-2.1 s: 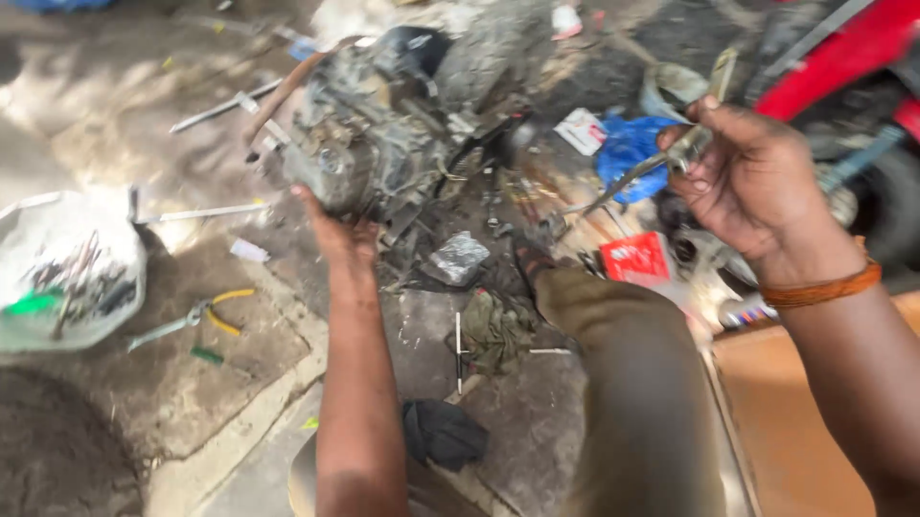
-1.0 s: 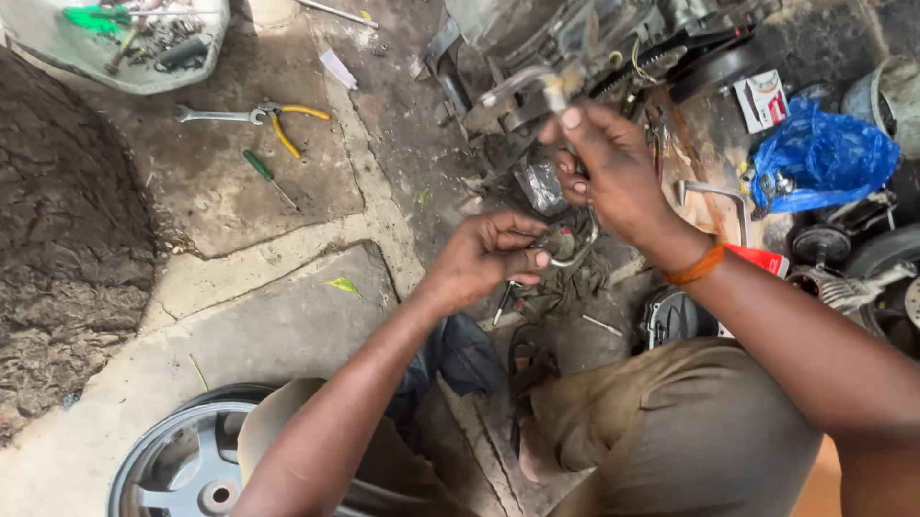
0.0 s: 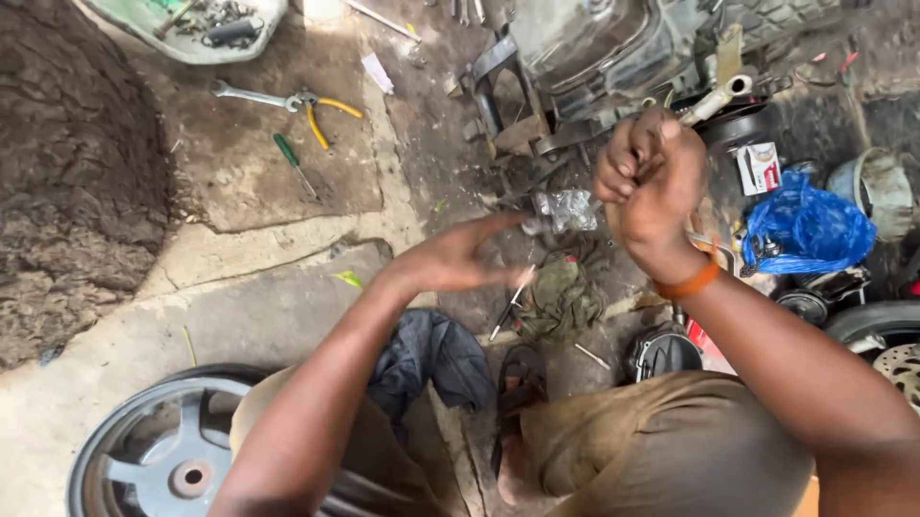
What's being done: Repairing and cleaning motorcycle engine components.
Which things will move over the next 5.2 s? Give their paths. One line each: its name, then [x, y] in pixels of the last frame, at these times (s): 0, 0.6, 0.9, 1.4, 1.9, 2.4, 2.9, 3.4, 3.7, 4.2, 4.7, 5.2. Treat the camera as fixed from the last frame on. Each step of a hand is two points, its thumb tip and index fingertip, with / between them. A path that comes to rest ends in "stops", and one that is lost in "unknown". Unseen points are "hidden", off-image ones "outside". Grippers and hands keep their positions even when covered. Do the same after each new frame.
bent metal pipe with bracket: [664, 132] [469, 161] [427, 171] [376, 216] [434, 188] [470, 195] [458, 155] [455, 176] [497, 180] [458, 196] [408, 181] [450, 144]
dark blue-grey rag: [434, 359] [434, 359] [416, 353] [432, 345] [495, 227] [472, 242] [468, 194] [460, 213] [494, 248] [527, 270] [518, 278] [566, 229]
left hand: [524, 280]/[521, 215] [387, 114]/[407, 152] [350, 101]/[372, 130] [229, 75]/[289, 142] [402, 128]/[399, 189] [493, 193]/[461, 158] [470, 162]/[436, 121] [433, 135]/[458, 146] [510, 183]/[487, 148] [461, 180]/[454, 155] [346, 123]/[348, 111] [359, 101]/[364, 96]
right hand: [673, 118]/[642, 165] [476, 142]/[452, 152] [444, 330]/[437, 313] [430, 297]/[431, 295] [435, 198]/[438, 132] [505, 138]/[485, 141] [520, 118]/[482, 99] [446, 225]/[468, 181] [516, 194]/[506, 207] [448, 254]/[454, 256] [558, 276]/[555, 262] [605, 243]/[601, 226]

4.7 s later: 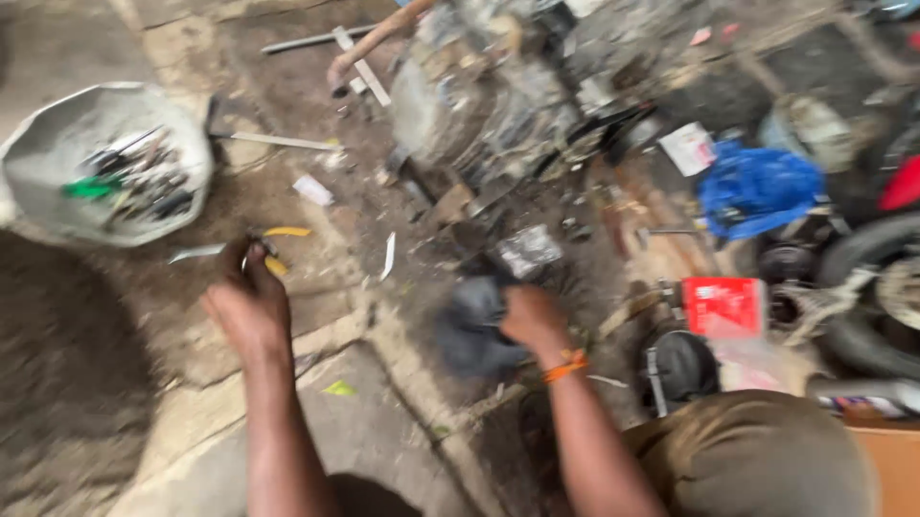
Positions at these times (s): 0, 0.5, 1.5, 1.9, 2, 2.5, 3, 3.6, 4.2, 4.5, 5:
bent metal pipe with bracket: [331, 280] [360, 235] [437, 208] [486, 178] [503, 154] [509, 180] [531, 157] [532, 150] [515, 144] [522, 134] [525, 133]
dark blue-grey rag: [479, 327] [504, 269] [430, 315] stops
left hand: [255, 251]/[255, 240] [263, 227]/[267, 221] [345, 211]/[344, 206] [405, 199]/[401, 188] [423, 191]/[422, 182] [434, 201]/[436, 203] [446, 186]/[448, 182] [460, 162]/[463, 159] [450, 160]/[450, 155] stops
right hand: [508, 316]/[502, 303] [532, 275]/[525, 260] [494, 290]/[500, 280] [524, 142]/[528, 120] [540, 114]/[542, 95] [546, 132]/[549, 117] [571, 107]/[577, 94] [569, 96]/[572, 94] [532, 86]/[533, 71] [547, 82]/[543, 63] [601, 126]/[595, 96]

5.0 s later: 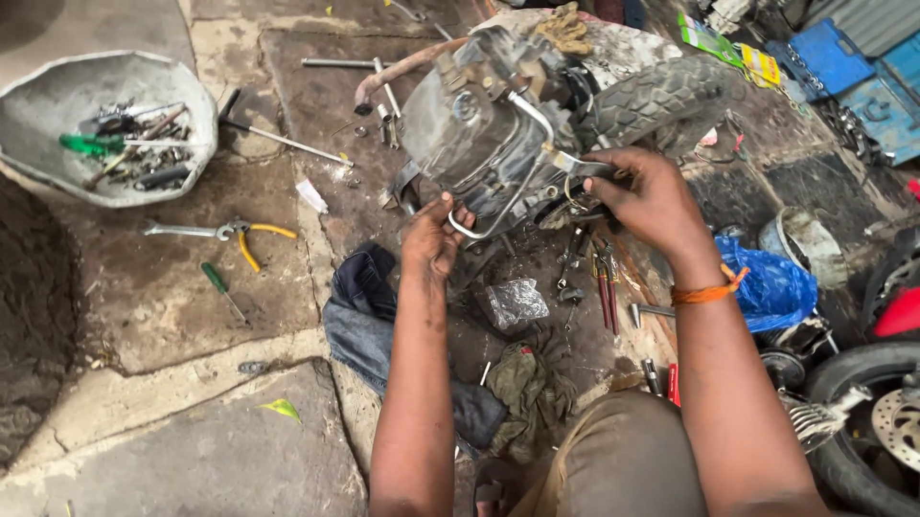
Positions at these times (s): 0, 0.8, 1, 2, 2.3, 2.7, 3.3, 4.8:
bent metal pipe with bracket: [520, 188] [522, 190] [528, 189] [536, 188] [529, 187] [531, 167] [529, 169] [478, 185]
left hand: [448, 197]/[452, 198] [446, 191]/[442, 187] [448, 191]/[442, 185] [456, 201]/[456, 196] [449, 191]/[453, 190] [450, 176]/[454, 175] [451, 178]/[458, 180] [411, 209]/[436, 217]
right hand: [589, 188]/[587, 161] [616, 170]/[625, 160] [613, 177]/[611, 174] [624, 169]/[623, 164] [612, 162]/[619, 160] [618, 147]/[626, 147] [614, 148]/[622, 145] [560, 130]/[566, 124]

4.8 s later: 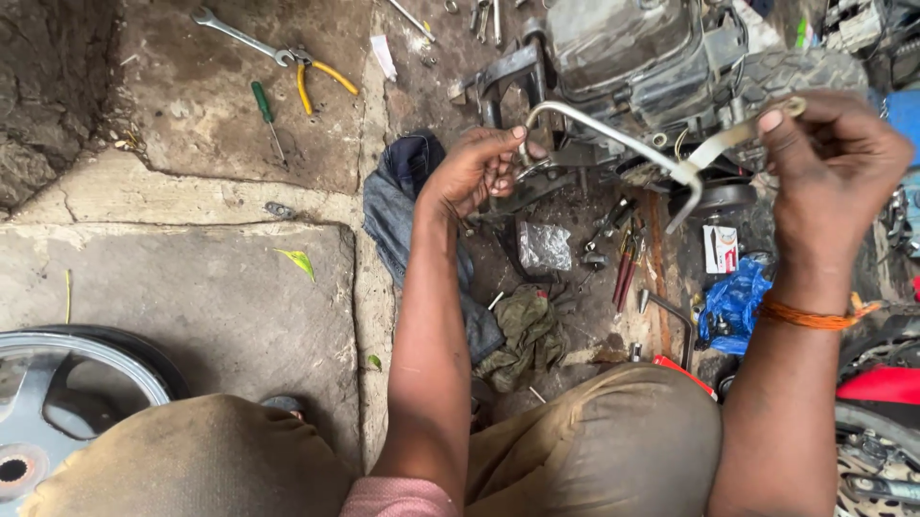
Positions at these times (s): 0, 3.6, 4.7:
bent metal pipe with bracket: [621, 139] [520, 76] [530, 91]
left hand: [522, 130]/[540, 153] [562, 154]/[565, 158] [565, 156]/[560, 154]

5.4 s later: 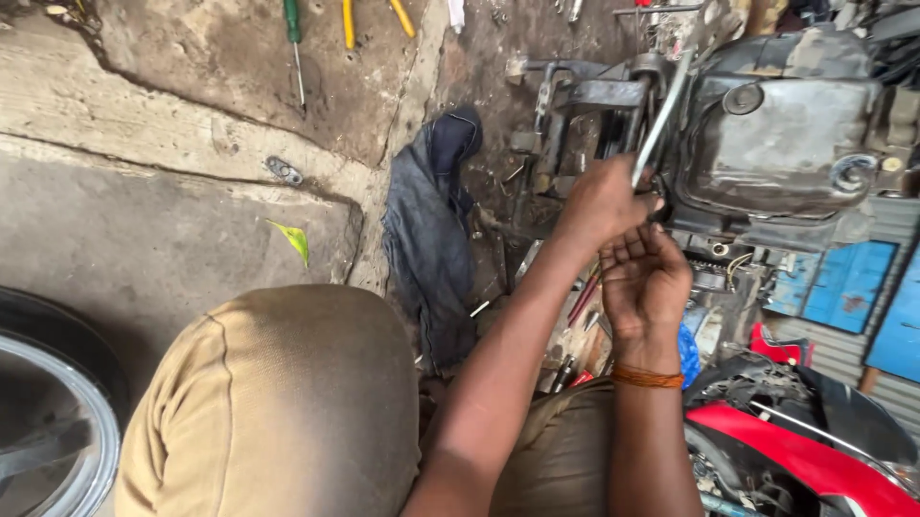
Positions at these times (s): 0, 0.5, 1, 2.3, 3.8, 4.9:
bent metal pipe with bracket: [660, 122] [681, 117] [661, 120] [640, 114] [597, 129] [684, 214]
left hand: [659, 203]/[642, 175] [664, 211]/[643, 191] [662, 204]/[644, 180] [655, 203]/[635, 178] [594, 199]/[581, 196] [708, 31]/[624, 69]
right hand: [660, 228]/[648, 226] [659, 231]/[649, 229] [653, 229]/[648, 230] [635, 246]/[639, 222] [623, 289]/[632, 230] [686, 315]/[706, 293]

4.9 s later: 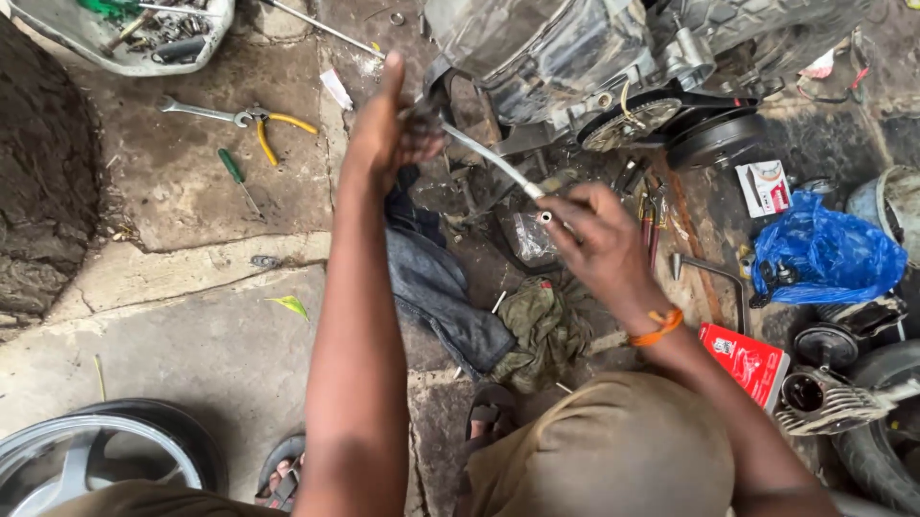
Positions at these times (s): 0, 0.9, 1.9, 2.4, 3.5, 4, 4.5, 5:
bent metal pipe with bracket: [492, 158] [546, 123] [575, 100] [586, 100] stops
left hand: [385, 57]/[412, 98] [480, 88]/[490, 101] [494, 93]/[497, 100] [494, 86]/[498, 97] [493, 87]/[497, 95] [494, 89]/[499, 99] [490, 88]/[497, 97] [488, 87]/[496, 91]
right hand: [550, 228]/[543, 202] [601, 86]/[605, 76] [685, 61]/[688, 31] [711, 84]/[706, 89] [712, 83]/[710, 80] [714, 84]/[710, 83] [711, 90]/[709, 89] [706, 91]/[705, 95]

